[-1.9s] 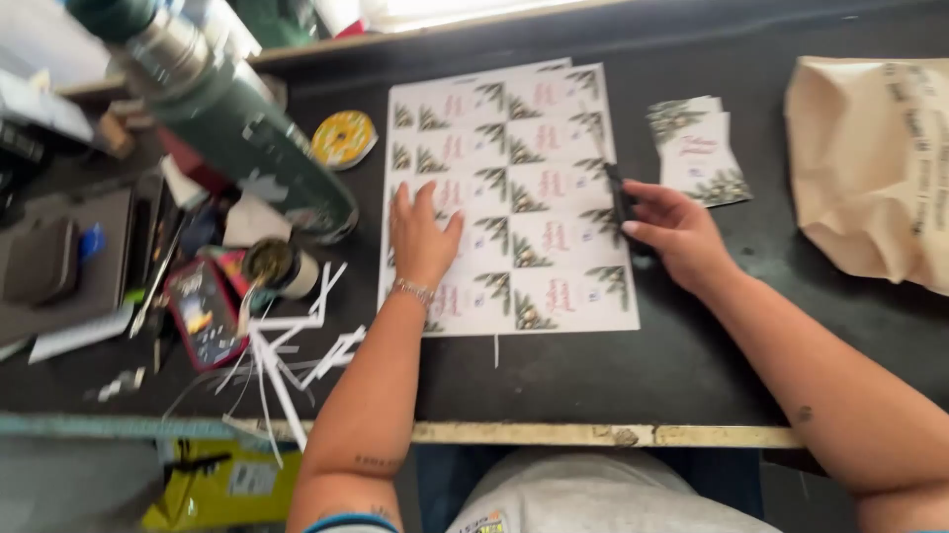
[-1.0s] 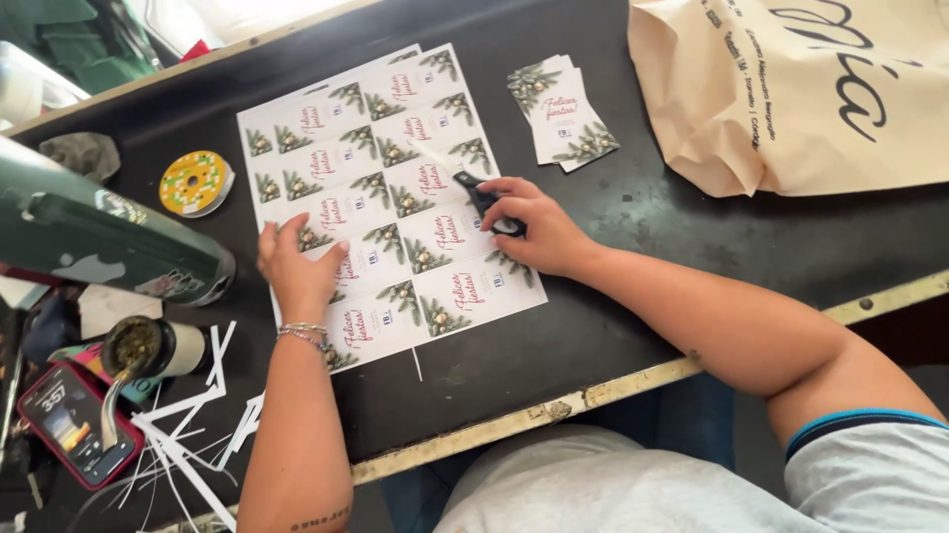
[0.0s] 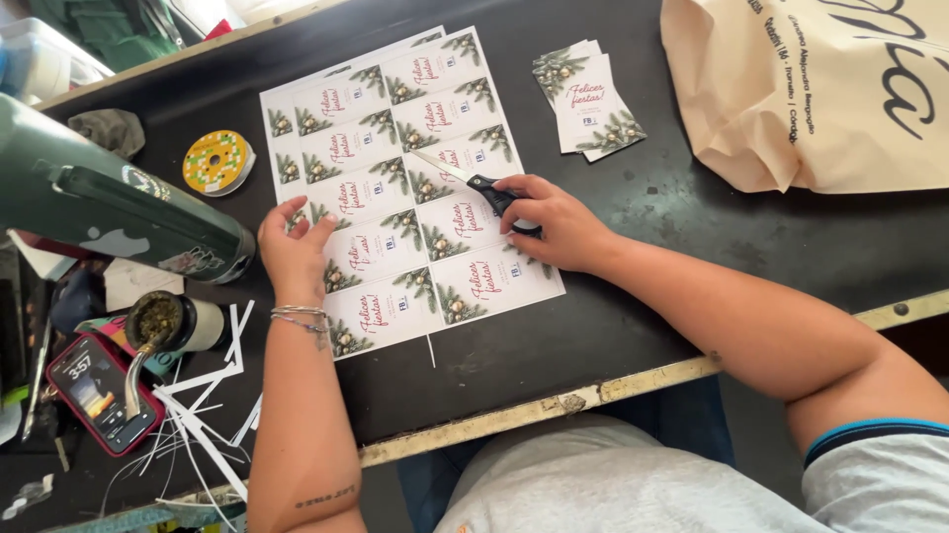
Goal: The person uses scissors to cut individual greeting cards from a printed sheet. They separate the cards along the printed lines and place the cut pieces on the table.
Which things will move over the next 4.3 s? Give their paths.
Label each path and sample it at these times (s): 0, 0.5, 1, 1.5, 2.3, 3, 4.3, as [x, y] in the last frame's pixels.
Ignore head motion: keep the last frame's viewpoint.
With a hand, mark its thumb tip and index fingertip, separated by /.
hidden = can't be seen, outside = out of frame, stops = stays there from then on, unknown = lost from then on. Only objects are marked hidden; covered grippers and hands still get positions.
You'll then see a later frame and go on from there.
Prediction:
black-handled scissors: [477, 184] [478, 188] [470, 214] stops
left hand: [335, 221]/[305, 202] [334, 222]/[310, 202] [342, 218]/[321, 200] [344, 222]/[337, 209] [396, 235]/[356, 189] [315, 378]/[290, 351] [295, 264]/[261, 246]
right hand: [513, 238]/[508, 230] [509, 264]/[497, 233] [540, 323]/[483, 250] [559, 298]/[505, 255] [545, 291]/[500, 251] [544, 296]/[501, 256] [539, 296]/[497, 254]

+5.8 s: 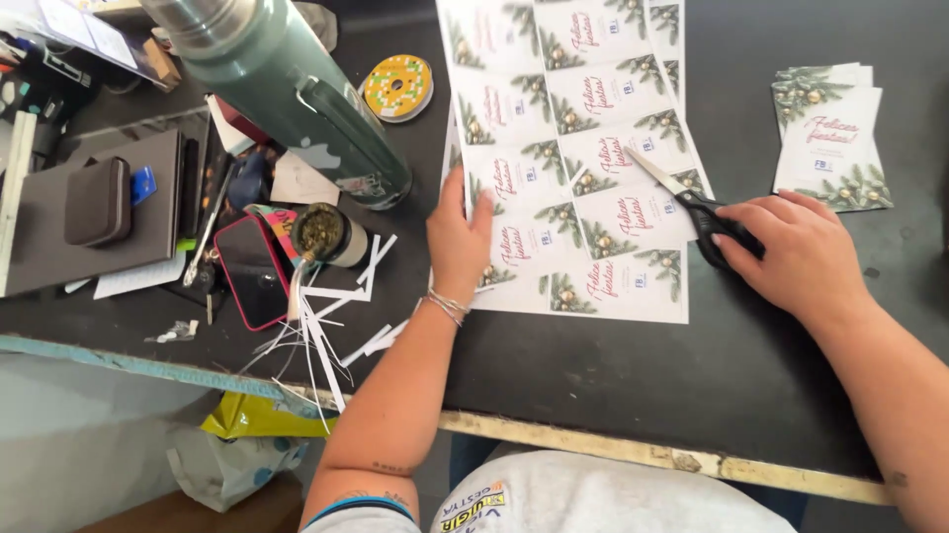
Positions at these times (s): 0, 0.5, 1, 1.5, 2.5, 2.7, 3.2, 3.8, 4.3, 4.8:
black-handled scissors: [690, 200] [692, 201] [693, 198] [695, 197] [745, 193] [668, 299] [658, 377] [645, 374] [649, 384] [653, 366]
printed greeting card sheet: [560, 126] [561, 138] [559, 131] [563, 122] [586, 130] [586, 133] [606, 124] [625, 119] [575, 124] [554, 125]
left hand: [484, 193]/[469, 165] [503, 216]/[475, 187] [511, 217]/[475, 185] [512, 211]/[467, 176] [507, 221]/[486, 168] [510, 220]/[480, 166] [492, 206]/[457, 156] [494, 209]/[442, 150] [489, 200]/[433, 142] [467, 197]/[454, 142]
right hand: [724, 235]/[727, 214] [724, 233]/[727, 212] [730, 229]/[737, 212] [731, 226]/[749, 208] [728, 251]/[755, 201] [646, 347]/[661, 312] [653, 423]/[645, 390] [635, 425]/[630, 387] [642, 441]/[640, 399] [638, 414]/[664, 378]

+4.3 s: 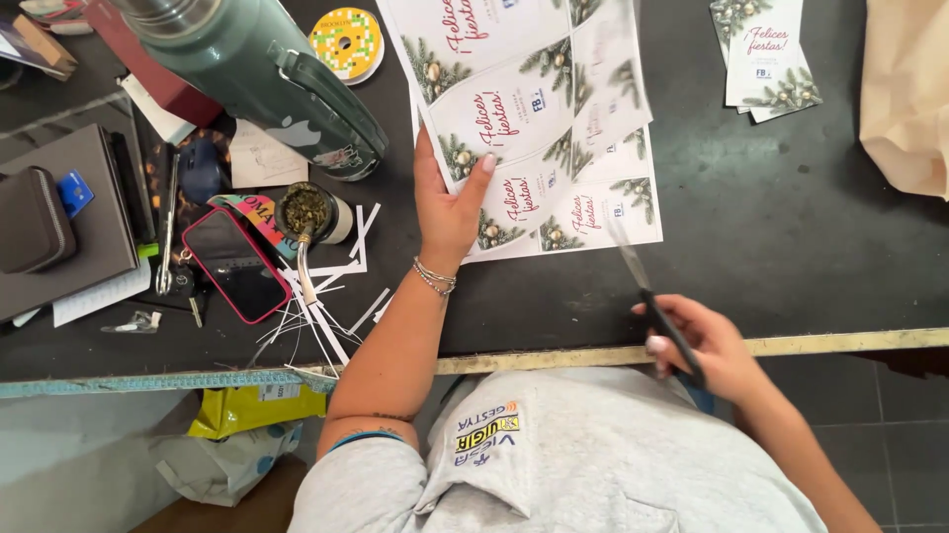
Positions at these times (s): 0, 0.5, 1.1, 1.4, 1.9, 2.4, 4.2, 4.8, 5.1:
black-handled scissors: [648, 296] [648, 280] [670, 263] [704, 235] [622, 273] [630, 293] [651, 302] stops
printed greeting card sheet: [549, 67] [524, 70] [522, 80] [531, 77] [542, 50] [522, 66] [636, 122] stops
short white paper strip: hidden hidden [614, 265] [507, 283] stops
left hand: [486, 156]/[424, 108] [457, 156]/[438, 103] [458, 151]/[421, 106] [468, 146]/[421, 106] [482, 152]/[411, 105] [475, 149]/[423, 99] [521, 202]/[455, 136] stops
right hand: [650, 344]/[641, 311] [641, 324]/[658, 288] [666, 302]/[688, 267] [681, 265]/[705, 231] [637, 316]/[624, 296] [639, 329]/[612, 315] [639, 344]/[633, 316] stops

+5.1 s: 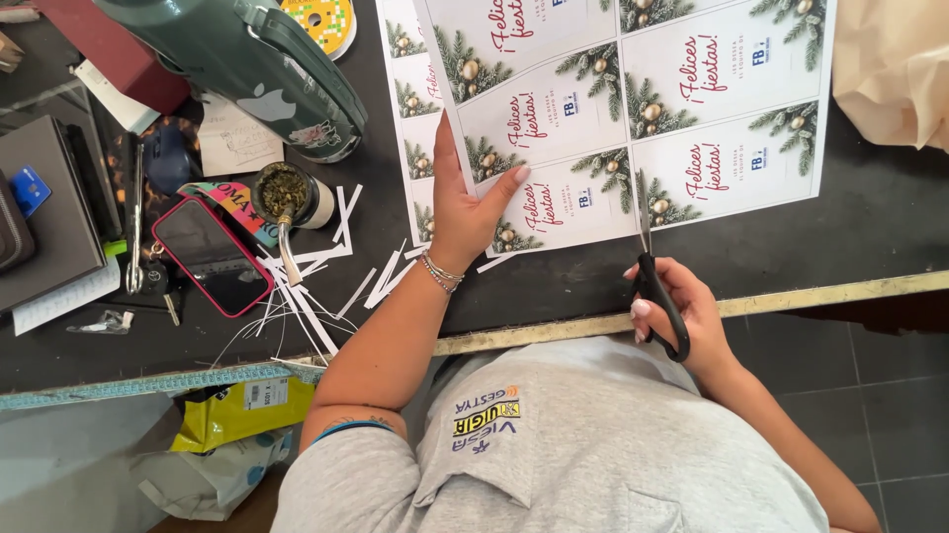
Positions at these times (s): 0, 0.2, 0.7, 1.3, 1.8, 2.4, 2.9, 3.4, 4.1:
printed greeting card sheet: [623, 74] [622, 74] [620, 74] [626, 75] [626, 77] [629, 77] [647, 87] [649, 33] [650, 57]
left hand: [510, 170]/[438, 103] [510, 170]/[438, 103] [510, 173]/[439, 106] [511, 175]/[442, 108] [512, 175]/[443, 108] [515, 178]/[446, 109] [526, 185]/[459, 115] [524, 191]/[459, 120] [521, 188]/[455, 113]

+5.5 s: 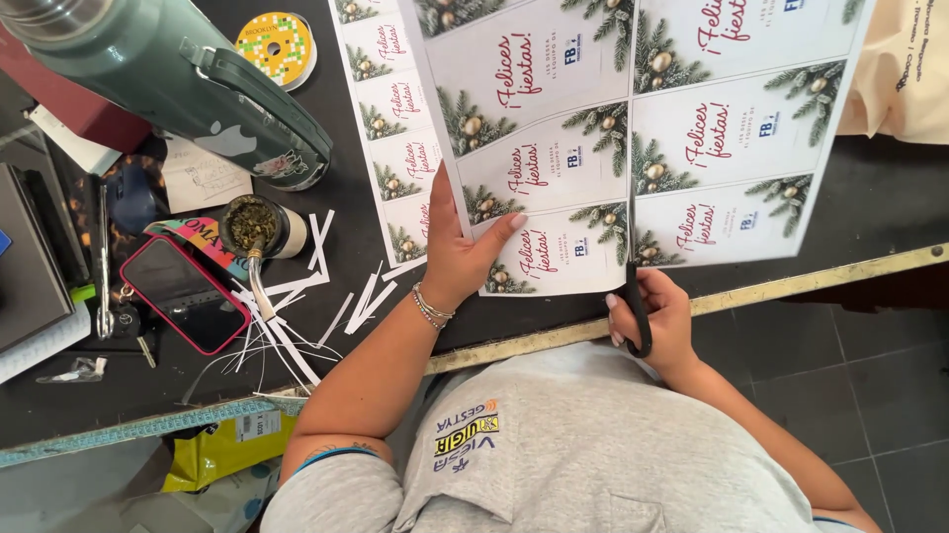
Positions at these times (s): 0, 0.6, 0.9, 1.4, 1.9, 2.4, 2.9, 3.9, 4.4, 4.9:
black-handled scissors: [632, 268] [632, 269] [638, 265] [646, 268] [659, 269] [660, 270] [658, 267] [671, 239] [671, 257] [684, 239]
printed greeting card sheet: [630, 96] [636, 100] [638, 102] [665, 111] [686, 114] [689, 115] [686, 115] [702, 100] [698, 105] [707, 118]
left hand: [504, 214]/[435, 147] [508, 226]/[439, 162] [508, 225]/[439, 162] [521, 236]/[461, 161] [526, 249]/[469, 178] [531, 251]/[472, 185] [533, 248]/[473, 182] [559, 253]/[534, 186] [565, 253]/[532, 184] [568, 265]/[539, 196]
right hand: [609, 300]/[613, 285] [609, 299]/[615, 289] [614, 300]/[614, 286] [620, 308]/[627, 282] [617, 293]/[632, 254] [611, 292]/[630, 266] [613, 287]/[632, 262] [629, 259]/[640, 233] [627, 260]/[642, 233] [639, 244]/[652, 226]

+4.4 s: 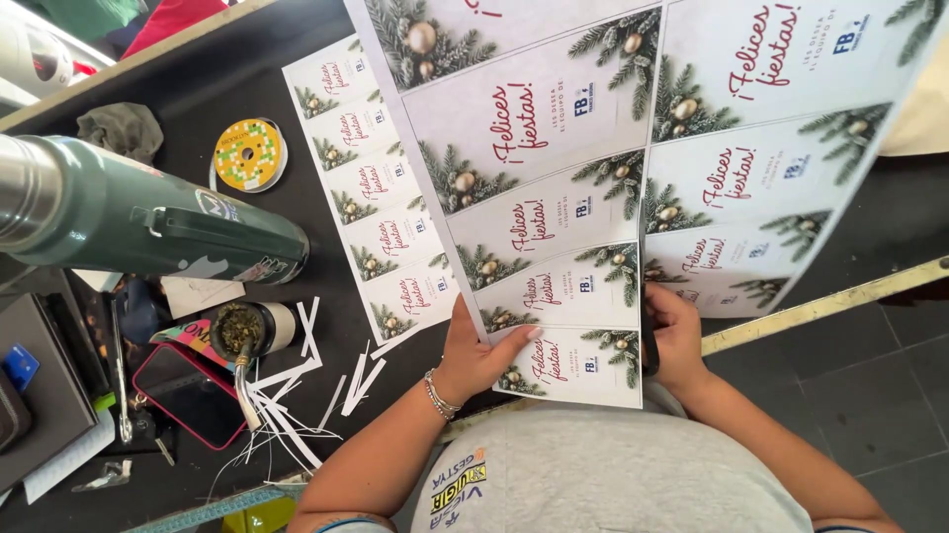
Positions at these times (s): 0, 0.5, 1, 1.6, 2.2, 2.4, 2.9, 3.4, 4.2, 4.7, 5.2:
black-handled scissors: [648, 318] [656, 303] [665, 301] [639, 264] [579, 284] [578, 279] [574, 257] [566, 244] [535, 190] [536, 193] [534, 181]
printed greeting card sheet: [647, 170] [658, 181] [670, 197] [621, 212] [521, 208] [523, 200] [522, 196] [530, 200] [507, 154] stops
left hand: [537, 328]/[493, 266] [543, 339]/[502, 276] [548, 346]/[502, 282] [475, 297]/[477, 267] [419, 241]/[413, 229] [405, 245]/[407, 235] [405, 251]/[405, 247] [414, 249]/[415, 246] [404, 200]/[401, 200] [399, 188]/[400, 189] [407, 191]/[408, 196]
right hand: [602, 327]/[617, 294] [609, 314]/[623, 290] [621, 310]/[635, 282] [610, 296]/[616, 261] [553, 301]/[550, 286] [552, 301]/[551, 281] [557, 284]/[557, 267] [549, 273]/[550, 255] [524, 217]/[523, 200] [528, 224]/[527, 210] [526, 207]/[525, 196]

